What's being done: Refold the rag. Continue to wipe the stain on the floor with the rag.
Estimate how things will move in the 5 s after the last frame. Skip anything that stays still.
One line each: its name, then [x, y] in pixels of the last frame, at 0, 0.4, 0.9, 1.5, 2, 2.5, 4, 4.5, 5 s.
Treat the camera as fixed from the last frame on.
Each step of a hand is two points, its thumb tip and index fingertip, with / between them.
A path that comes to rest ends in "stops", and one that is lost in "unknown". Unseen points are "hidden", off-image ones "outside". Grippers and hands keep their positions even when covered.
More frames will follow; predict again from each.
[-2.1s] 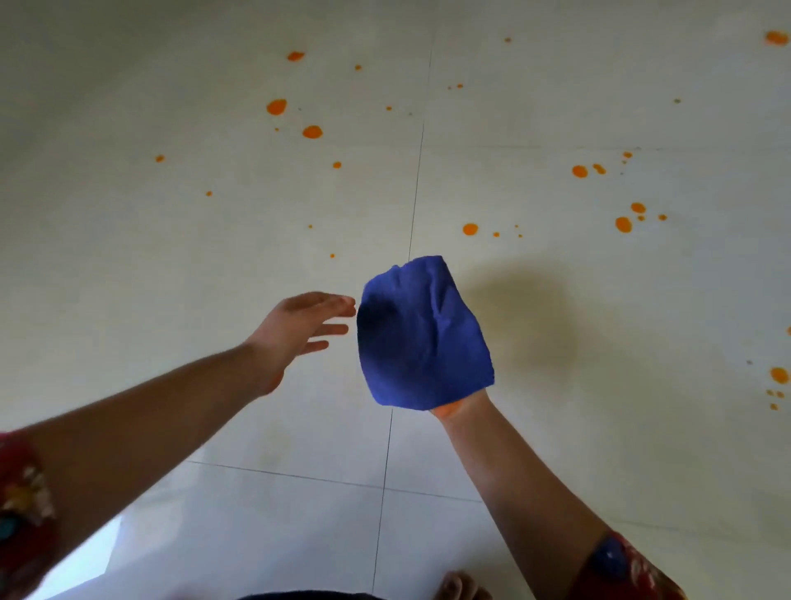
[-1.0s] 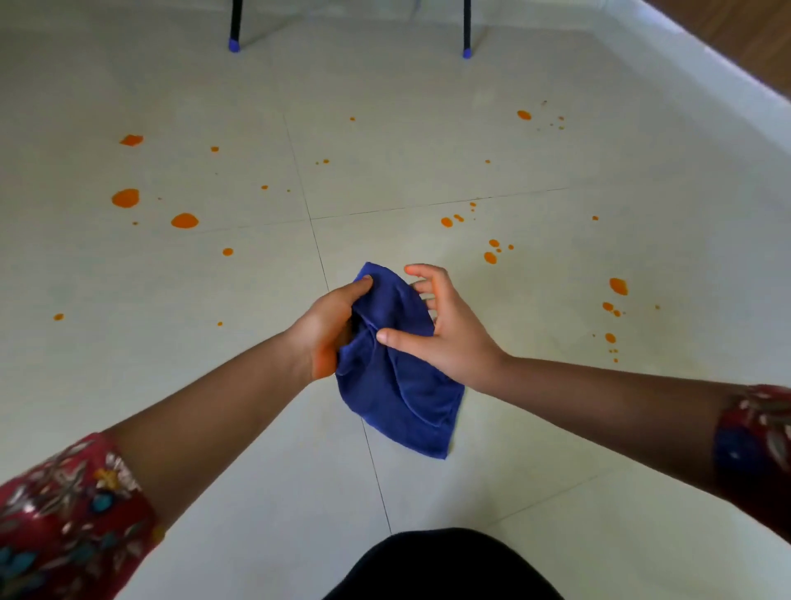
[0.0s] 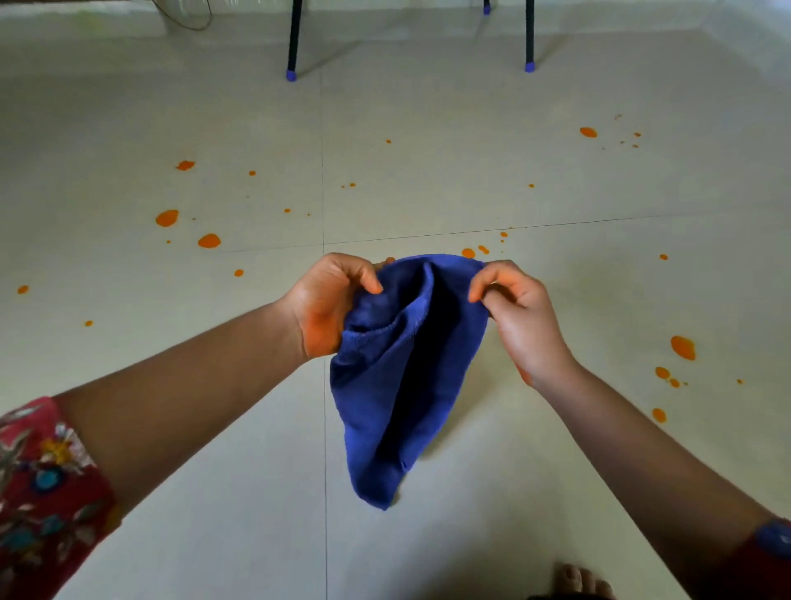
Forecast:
blue rag: [398, 365] [453, 328] [553, 275] [562, 255] [495, 338] [528, 350] [695, 479] [642, 475] [670, 466]
left hand: [380, 296]/[415, 278] [461, 282]/[486, 259] [472, 254]/[445, 272] [479, 208]/[503, 197] [469, 340]/[468, 301] [479, 350]/[470, 339] [591, 401]/[583, 370] [551, 421]/[544, 377] [556, 414]/[544, 378]
right hand: [483, 301]/[468, 293] [475, 290]/[473, 258] [587, 223]/[637, 212] [626, 220]/[636, 233] [534, 336]/[533, 313] [585, 367]/[594, 362] [703, 444]/[686, 426] [622, 470]/[620, 432] [651, 445]/[644, 410]

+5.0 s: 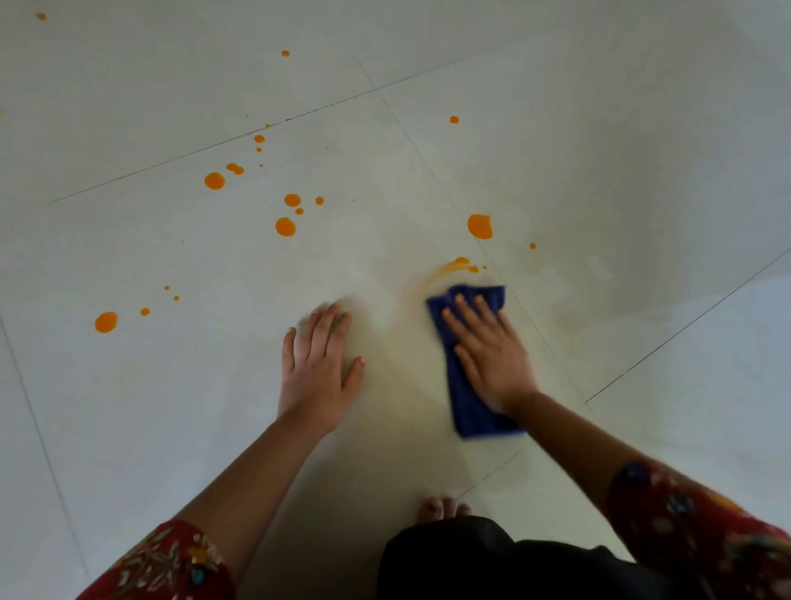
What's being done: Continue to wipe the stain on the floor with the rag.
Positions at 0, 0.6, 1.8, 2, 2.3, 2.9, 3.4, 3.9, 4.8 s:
blue rag: [476, 361] [507, 369] [497, 277] [468, 245] [533, 317] [580, 357] [582, 352] [600, 329] [482, 258]
left hand: [355, 356]/[342, 316] [391, 333]/[379, 280] [382, 338]/[358, 290] stops
right hand: [458, 347]/[449, 311] [488, 346]/[496, 308] [477, 269]/[461, 239] [448, 225]/[441, 197] [513, 299]/[509, 264] [571, 324]/[590, 297] [577, 320]/[600, 298] [601, 297]/[632, 288] [460, 258]/[444, 230]

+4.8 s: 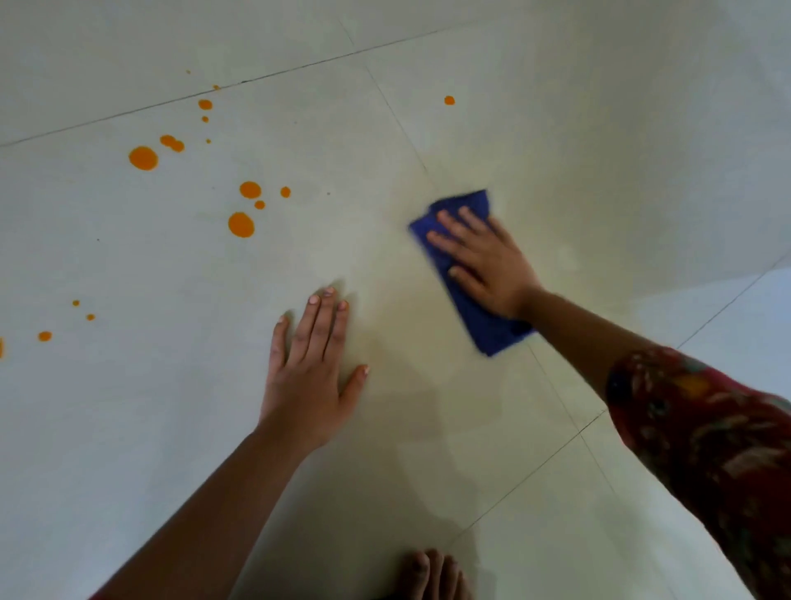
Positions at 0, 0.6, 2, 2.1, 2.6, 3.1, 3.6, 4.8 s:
blue rag: [477, 272] [448, 305] [213, 402] [172, 458] [21, 407] outside outside outside
left hand: [359, 365]/[336, 306] [220, 405]/[194, 348] outside outside outside outside outside outside
right hand: [452, 270]/[434, 235] [422, 284]/[410, 244] [157, 401]/[147, 347] [117, 465]/[97, 409] outside outside outside outside

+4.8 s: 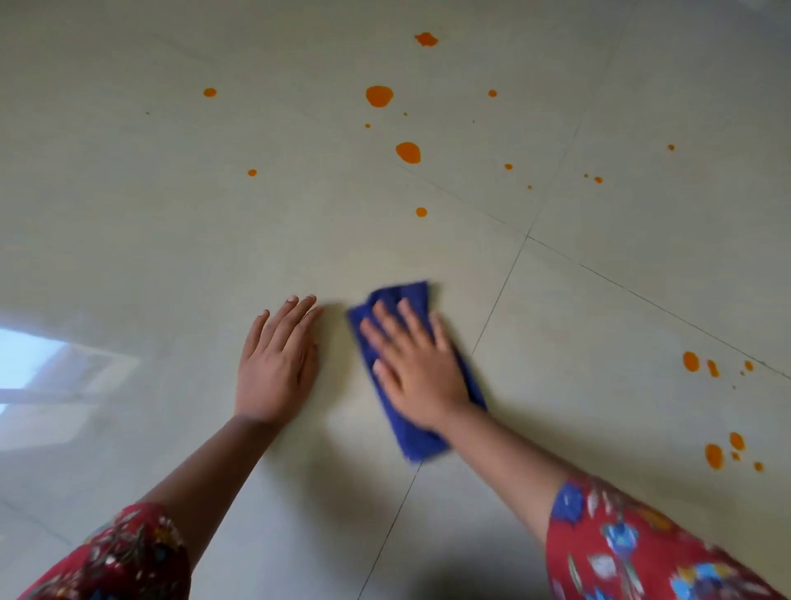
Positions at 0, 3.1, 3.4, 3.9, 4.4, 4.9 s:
blue rag: [415, 369] [385, 136] [289, 208] [219, 168] [235, 177] [275, 162]
left hand: [308, 340]/[313, 308] [290, 148]/[295, 128] [157, 170]/[145, 146] [117, 158]/[100, 136] [132, 146]/[113, 131] [152, 148]/[143, 136]
right hand: [379, 362]/[370, 320] [375, 96]/[352, 93] [259, 228]/[227, 217] [182, 174]/[156, 156] [199, 187]/[171, 166] [251, 169]/[222, 153]

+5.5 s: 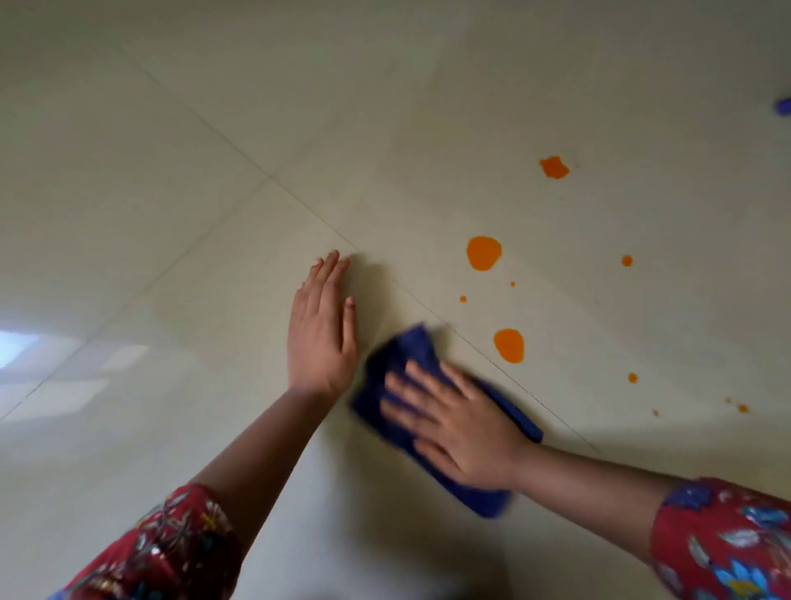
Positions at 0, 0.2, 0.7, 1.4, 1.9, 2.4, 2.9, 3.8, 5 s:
blue rag: [445, 421] [530, 399] [567, 367] [458, 435] [447, 358] [470, 298] [492, 269] [408, 203] [534, 190]
left hand: [347, 297]/[343, 261] [373, 304]/[370, 262] [367, 303]/[368, 263] [366, 303]/[368, 266] [360, 307]/[368, 267] [363, 309]/[369, 265] [361, 310]/[368, 264] [338, 206]/[317, 167] [371, 215]/[365, 187]
right hand: [411, 431]/[384, 391] [498, 407]/[469, 371] [532, 366]/[514, 326] [432, 454]/[398, 431] [413, 366]/[388, 328] [443, 301]/[421, 264] [467, 262]/[463, 224] [382, 203]/[366, 169] [514, 172]/[517, 146]

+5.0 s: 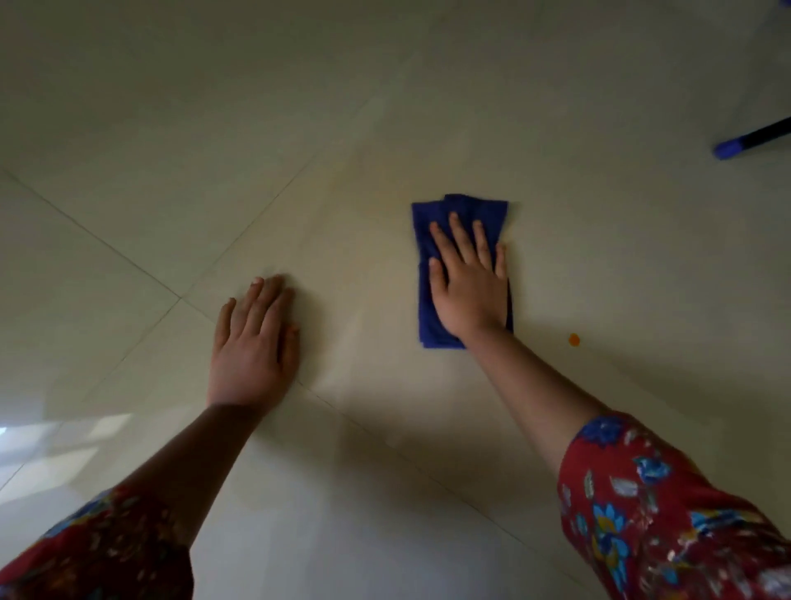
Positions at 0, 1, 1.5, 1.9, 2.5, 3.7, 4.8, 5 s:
blue rag: [463, 272] [490, 266] [492, 159] [507, 141] [516, 187] [444, 171] [581, 206] [496, 251]
left hand: [287, 327]/[282, 294] [408, 279]/[392, 236] [410, 281]/[393, 235] [409, 278]/[392, 235] [406, 276]/[382, 233] stops
right hand: [437, 258]/[441, 226] [464, 251]/[474, 218] [467, 146]/[471, 118] [487, 121]/[497, 97] [488, 172]/[487, 144] [424, 159]/[419, 128] [572, 187]/[591, 162] [478, 243]/[469, 215]

